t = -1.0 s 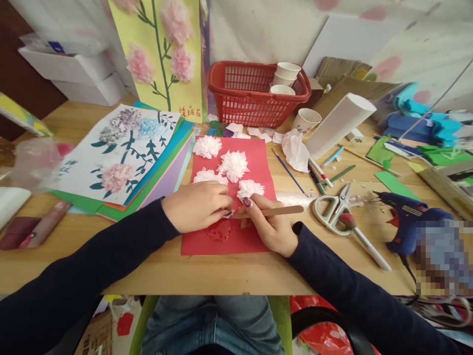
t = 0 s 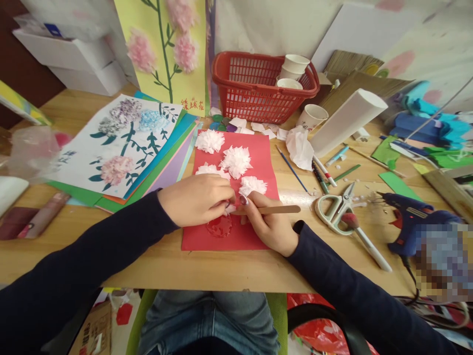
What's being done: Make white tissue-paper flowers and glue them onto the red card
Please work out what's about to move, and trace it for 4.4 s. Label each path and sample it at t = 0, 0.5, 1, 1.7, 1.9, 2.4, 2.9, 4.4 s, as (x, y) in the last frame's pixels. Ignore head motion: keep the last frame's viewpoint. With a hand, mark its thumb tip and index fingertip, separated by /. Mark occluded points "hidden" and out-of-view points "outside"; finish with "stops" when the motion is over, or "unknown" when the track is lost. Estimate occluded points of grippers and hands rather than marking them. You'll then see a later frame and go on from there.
wooden craft stick: (266, 210) (270, 203) (264, 196) (275, 193) (274, 193) (274, 192) hidden (295, 217)
white tissue piece: hidden hidden hidden hidden hidden (98, 131) (236, 189) (251, 193)
left hand: (226, 201)/(225, 208) (211, 195)/(220, 202) (209, 192)/(222, 200) (79, 130)/(82, 129) (97, 138)/(99, 139) (110, 132)/(95, 130) (232, 198)/(233, 179) (245, 190)/(253, 191)
right hand: (243, 200)/(247, 218) (245, 193)/(249, 214) (248, 184)/(248, 208) (265, 176)/(255, 197) (263, 176)/(255, 199) (261, 177)/(253, 198) (273, 181)/(254, 193) (257, 193)/(246, 205)

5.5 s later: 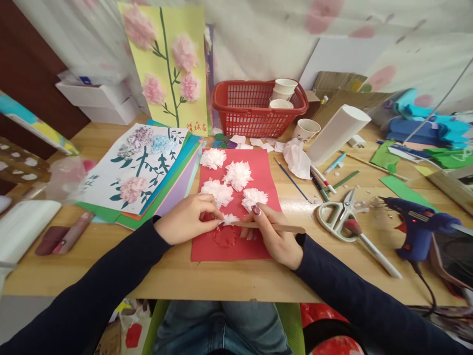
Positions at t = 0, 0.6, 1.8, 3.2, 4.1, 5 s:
wooden craft stick: (268, 227) (261, 233) (265, 223) (286, 207) (283, 209) (292, 241)
white tissue piece: hidden hidden hidden hidden (119, 155) (227, 234)
left hand: (220, 220)/(224, 224) (220, 220)/(224, 224) (212, 225)/(218, 215) (123, 171)/(125, 170) (116, 153)/(112, 156) (231, 229)/(226, 223)
right hand: (253, 209)/(249, 231) (240, 219)/(241, 236) (254, 199)/(247, 227) (279, 186)/(266, 202) (272, 188)/(261, 208) (284, 217)/(265, 239)

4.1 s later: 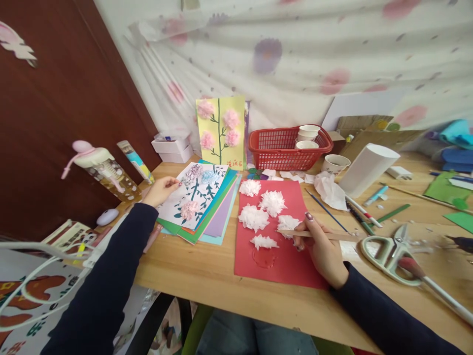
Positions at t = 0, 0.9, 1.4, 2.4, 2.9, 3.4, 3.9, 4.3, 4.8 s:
wooden craft stick: (318, 235) (331, 264) (308, 260) (297, 243) (297, 247) (292, 255) (307, 239) (304, 238) (310, 237)
white tissue piece: (181, 184) (264, 256) (268, 247) (265, 243) (263, 242) stops
left hand: (183, 184)/(179, 185) (270, 249)/(264, 243) (276, 243)/(271, 242) (257, 263)/(259, 227) (256, 262)/(258, 227) (256, 262)/(259, 229) (256, 262)/(258, 229) (216, 216)/(220, 215) (197, 195)/(194, 198)
right hand: (305, 215)/(296, 233) (319, 240)/(303, 262) (292, 239)/(290, 259) (280, 225)/(283, 244) (284, 229)/(284, 249) (273, 238)/(285, 255) (298, 218)/(293, 240) (302, 216)/(298, 237) (299, 218)/(294, 240)

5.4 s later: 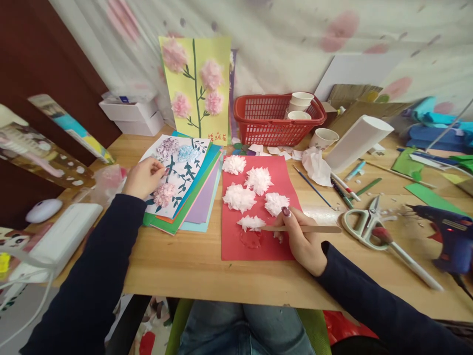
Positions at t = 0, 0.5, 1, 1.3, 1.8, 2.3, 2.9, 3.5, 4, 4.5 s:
wooden craft stick: (299, 229) (298, 235) (291, 232) (294, 230) (293, 240) (289, 242) (300, 235) (308, 236) (294, 237) (291, 235)
white tissue piece: hidden (168, 172) (218, 197) (248, 236) (259, 224) (253, 224) stops
white tissue piece: hidden hidden hidden hidden hidden hidden hidden hidden (153, 175) (239, 245)
left hand: (165, 171)/(165, 171) (167, 173)/(164, 174) (214, 196)/(209, 183) (246, 231)/(248, 217) (254, 223)/(257, 214) (249, 233)/(257, 196) (239, 232)/(250, 201) (152, 174)/(149, 176) (149, 177)/(145, 178) (242, 241)/(242, 243)
right hand: (284, 210)/(279, 231) (278, 217)/(278, 239) (276, 214)/(279, 235) (278, 211)/(278, 233) (272, 221)/(281, 242) (269, 222)/(278, 239) (283, 215)/(280, 235) (293, 215)/(285, 239) (279, 218)/(279, 238) (274, 217)/(277, 238)

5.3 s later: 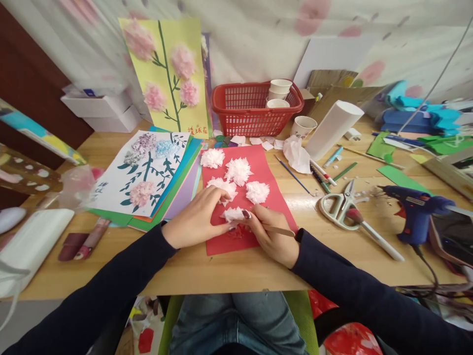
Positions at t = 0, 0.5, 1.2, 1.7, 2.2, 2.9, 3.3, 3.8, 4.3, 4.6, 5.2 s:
wooden craft stick: (269, 229) (262, 241) (267, 229) (259, 218) (287, 210) (307, 242) (332, 192) (295, 191) (298, 192) (294, 193) (293, 195)
red card with white flowers: (241, 196) (237, 195) (237, 195) (237, 195) (239, 198) (248, 211) stops
white tissue piece: (234, 219) (232, 216) (232, 216) (229, 214) (237, 233) stops
white tissue piece: hidden hidden hidden hidden hidden hidden hidden hidden (272, 135) (201, 158) (196, 171)
left hand: (231, 223)/(232, 204) (234, 234)/(234, 195) (234, 236)/(231, 195) (235, 235)/(233, 195) (233, 228)/(232, 197) (226, 237)/(209, 191) (222, 186)/(221, 172) (268, 145)/(267, 137) (265, 138)/(267, 140) (201, 157)/(204, 158) (220, 132)/(217, 128)
right hand: (246, 213)/(256, 230) (237, 219)/(247, 235) (243, 213)/(247, 228) (238, 205)/(249, 223) (293, 183)/(283, 210) (294, 225)/(288, 239) (323, 171)/(308, 184) (289, 182)/(284, 184) (290, 183)/(285, 186) (285, 184)/(281, 188) (282, 184)/(279, 189)

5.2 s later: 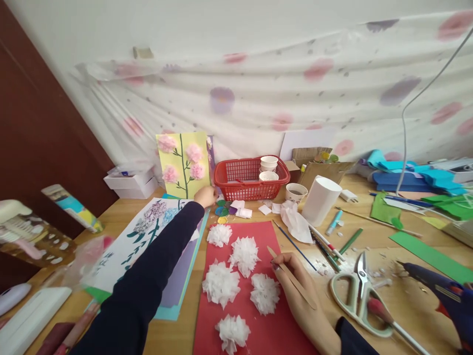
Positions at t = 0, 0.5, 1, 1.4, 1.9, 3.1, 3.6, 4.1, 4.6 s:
wooden craft stick: (291, 277) (293, 271) (324, 349) outside outside (235, 341) outside (211, 341) outside
white tissue piece: (194, 235) (194, 235) (186, 291) (178, 279) (216, 350) (216, 342) (215, 337) stops
small stack of white tissue squares: (217, 196) (191, 234) stops
left hand: (221, 197)/(218, 193) (185, 251)/(181, 254) (177, 286)/(173, 289) (165, 280)/(170, 281) outside outside/(215, 326) outside/(212, 323) outside/(212, 331) outside/(209, 330)
right hand: (277, 263)/(276, 267) (279, 262)/(278, 259) (299, 304)/(294, 331) outside (247, 350)/outside (219, 313)/(222, 346) (231, 314)/(233, 350) (201, 332)/outside outside

